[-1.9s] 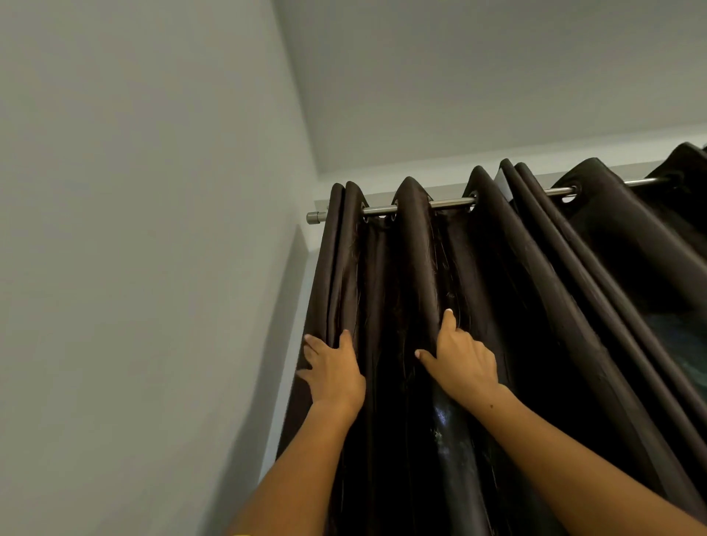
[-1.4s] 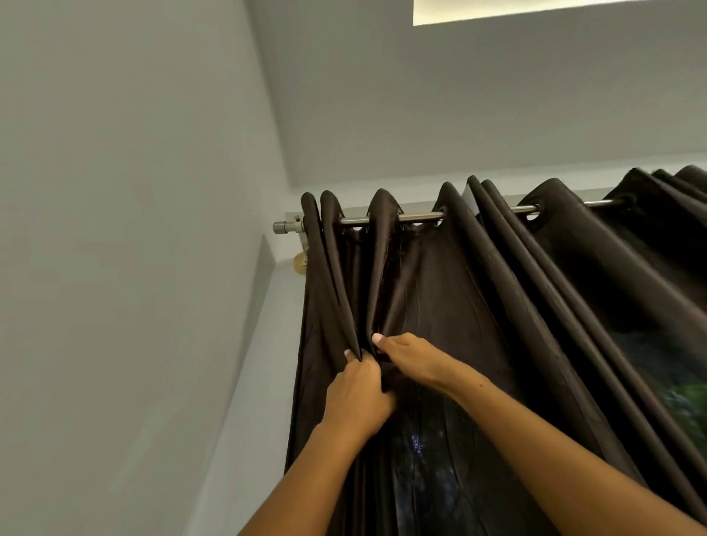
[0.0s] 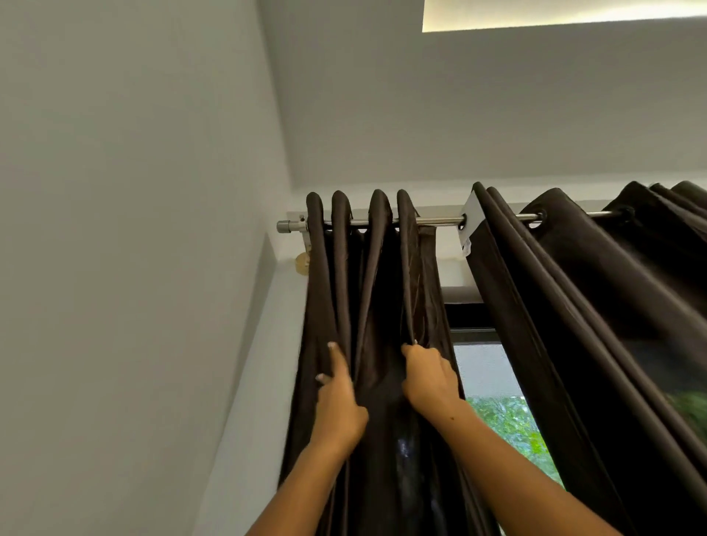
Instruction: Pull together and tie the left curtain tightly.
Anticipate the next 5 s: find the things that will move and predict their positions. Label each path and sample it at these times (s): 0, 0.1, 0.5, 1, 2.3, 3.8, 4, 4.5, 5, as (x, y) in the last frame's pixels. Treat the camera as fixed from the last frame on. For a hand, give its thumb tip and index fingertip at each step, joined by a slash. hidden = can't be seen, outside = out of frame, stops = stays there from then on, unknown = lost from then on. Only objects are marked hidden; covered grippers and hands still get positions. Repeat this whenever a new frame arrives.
dark brown curtain panel: (381, 381) (399, 378) (474, 376) (440, 493) hidden hidden hidden hidden hidden
left hand: (355, 402)/(327, 333) (386, 400)/(367, 334) (480, 382)/(455, 318) outside/(398, 497) unknown
right hand: (413, 365)/(405, 355) (428, 362)/(420, 352) (485, 369)/(457, 324) outside/(454, 514) unknown

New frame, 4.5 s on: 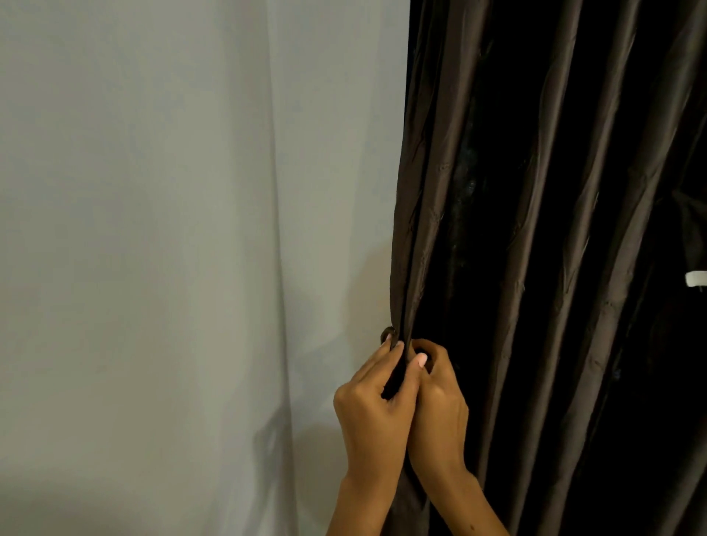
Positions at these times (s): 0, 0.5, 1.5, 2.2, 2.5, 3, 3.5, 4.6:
dark brown curtain panel: (503, 271) (517, 289) (535, 298) (528, 288) (527, 280) (522, 293) (524, 315) (522, 316)
dark brown fabric tie strap: (387, 334) (396, 344) (455, 369) (426, 358) (429, 355) (429, 343) (448, 349) (411, 344)
left hand: (417, 358)/(402, 336) (408, 364)/(403, 350) (465, 383)/(457, 362) (430, 369)/(431, 356) (433, 367)/(441, 349) (437, 350)/(433, 339) (456, 359)/(451, 342) (417, 353)/(412, 344)
right hand: (401, 356)/(391, 344) (433, 353)/(479, 319) (448, 391)/(441, 363) (448, 344)/(466, 304) (436, 380)/(435, 347) (460, 374)/(458, 347) (449, 371)/(440, 340) (441, 348)/(450, 314)

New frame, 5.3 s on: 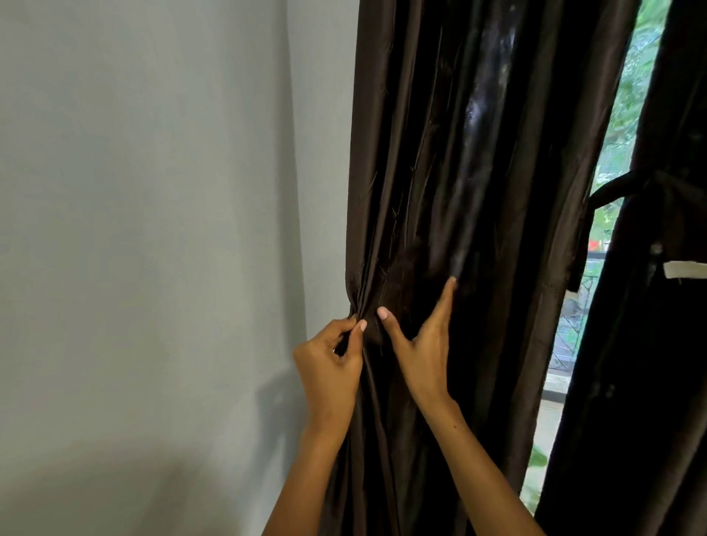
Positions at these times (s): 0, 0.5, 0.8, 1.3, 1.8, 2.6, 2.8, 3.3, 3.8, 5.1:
dark brown curtain panel: (453, 271) (450, 268) (440, 266) (442, 274) (449, 271) (450, 279) (453, 281) (469, 285) (469, 273) (408, 289)
dark brown fabric tie strap: (352, 312) (339, 317) (334, 313) (343, 318) (352, 317) (353, 315) (351, 313) (363, 319) stops
left hand: (362, 322)/(363, 314) (350, 325)/(349, 319) (347, 325)/(348, 314) (371, 332)/(360, 317) (371, 328)/(370, 317) (367, 323)/(367, 317) (367, 324)/(368, 314) (387, 335)/(381, 321) stops
right hand: (379, 310)/(447, 275) (367, 320)/(441, 280) (379, 326)/(387, 313) (358, 366)/(357, 333) (404, 345)/(409, 311) (390, 322)/(416, 290) (392, 341)/(395, 325) (381, 360)/(373, 336) (406, 336)/(428, 310) (407, 368)/(406, 318)

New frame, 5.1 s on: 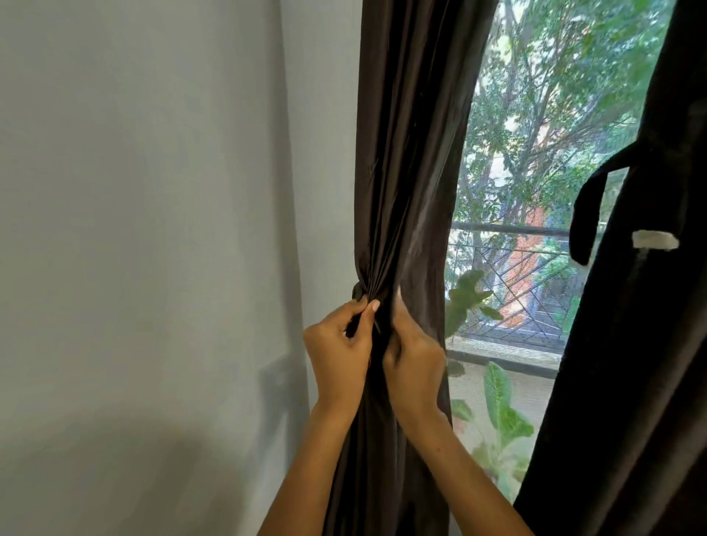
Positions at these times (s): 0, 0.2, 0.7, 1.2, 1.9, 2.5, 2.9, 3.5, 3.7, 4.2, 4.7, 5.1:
dark brown curtain panel: (401, 260) (407, 253) (409, 250) (398, 241) (401, 245) (400, 243) (409, 239) (395, 239) (392, 241) (404, 242) (405, 244) (410, 243)
dark brown fabric tie strap: (358, 291) (356, 291) (358, 287) (358, 286) (362, 289) (361, 289) (377, 292) (356, 311) (343, 331) (380, 306) (371, 316) (379, 319)
left hand: (377, 303)/(372, 287) (390, 306)/(380, 284) (378, 298)/(377, 289) (378, 298)/(377, 291) (389, 301)/(386, 292) (381, 301)/(384, 293) (392, 307)/(391, 312) (381, 299)/(367, 319) (375, 302)/(350, 315) (387, 312)/(384, 296) (372, 299)/(381, 290) (387, 296)/(388, 296)
right hand: (399, 337)/(399, 288) (381, 338)/(384, 289) (401, 291)/(458, 263) (400, 291)/(413, 277) (378, 332)/(376, 299) (399, 312)/(398, 296) (401, 320)/(397, 298) (400, 330)/(394, 314) (409, 318)/(424, 289) (400, 316)/(388, 284) (375, 328)/(381, 287) (390, 320)/(402, 295)

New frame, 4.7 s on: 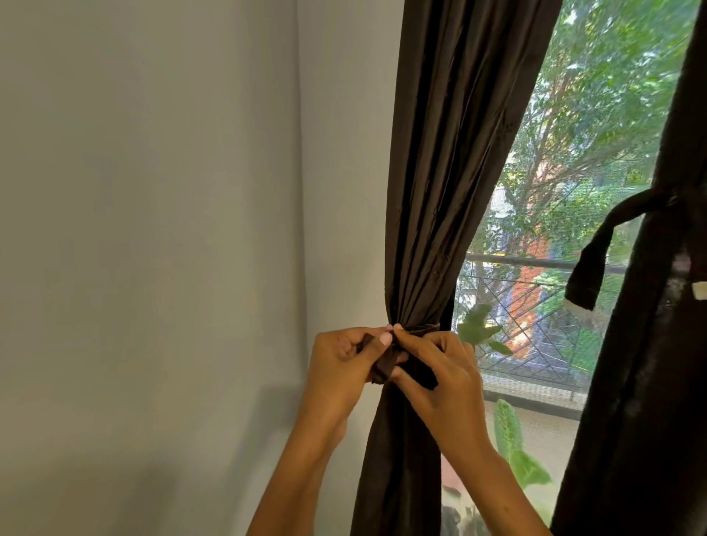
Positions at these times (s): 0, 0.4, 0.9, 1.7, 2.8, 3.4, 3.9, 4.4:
dark brown curtain panel: (421, 282) (426, 281) (428, 288) (424, 291) (424, 273) (431, 277) (436, 282) (439, 273)
dark brown fabric tie strap: (387, 351) (395, 355) (422, 346) (398, 333) (416, 332) (410, 330) (429, 340) (421, 338)
left hand: (388, 335)/(397, 326) (403, 332)/(405, 333) (414, 325)/(414, 324) (422, 337)/(414, 336) (417, 338)/(416, 328) (404, 342)/(423, 343) (380, 325)/(396, 319) (384, 335)/(383, 332)
right hand: (391, 363)/(397, 322) (406, 356)/(418, 333) (433, 355)/(427, 338) (435, 331)/(431, 332) (427, 343)/(425, 327) (415, 358)/(421, 332) (429, 349)/(438, 330) (430, 349)/(436, 330)

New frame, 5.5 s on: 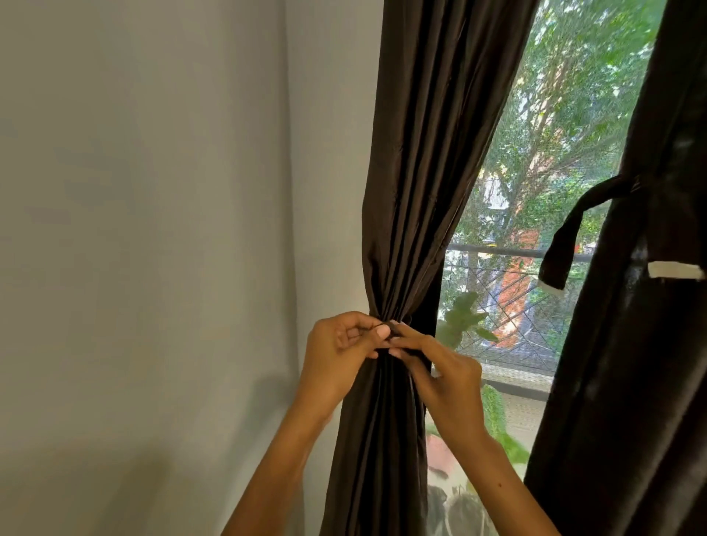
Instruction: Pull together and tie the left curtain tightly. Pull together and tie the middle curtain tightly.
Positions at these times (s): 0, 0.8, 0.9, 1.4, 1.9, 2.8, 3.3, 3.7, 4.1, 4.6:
dark brown curtain panel: (402, 271) (401, 273) (400, 272) (405, 274) (411, 259) (421, 259) (480, 240) stops
dark brown fabric tie strap: (391, 329) (401, 312) (398, 312) (397, 334) (394, 322) (415, 314) (423, 302) (423, 302) hidden hidden
left hand: (385, 325)/(390, 325) (382, 322)/(379, 319) (385, 320)/(380, 320) (382, 319)/(382, 320) (376, 304)/(376, 302) (367, 304)/(360, 292) (642, 268)/(642, 255) outside unknown
right hand: (396, 351)/(391, 333) (399, 310)/(420, 313) (401, 312)/(412, 314) (398, 339)/(391, 330) (405, 326)/(410, 313) (455, 326)/(454, 325) outside outside unknown

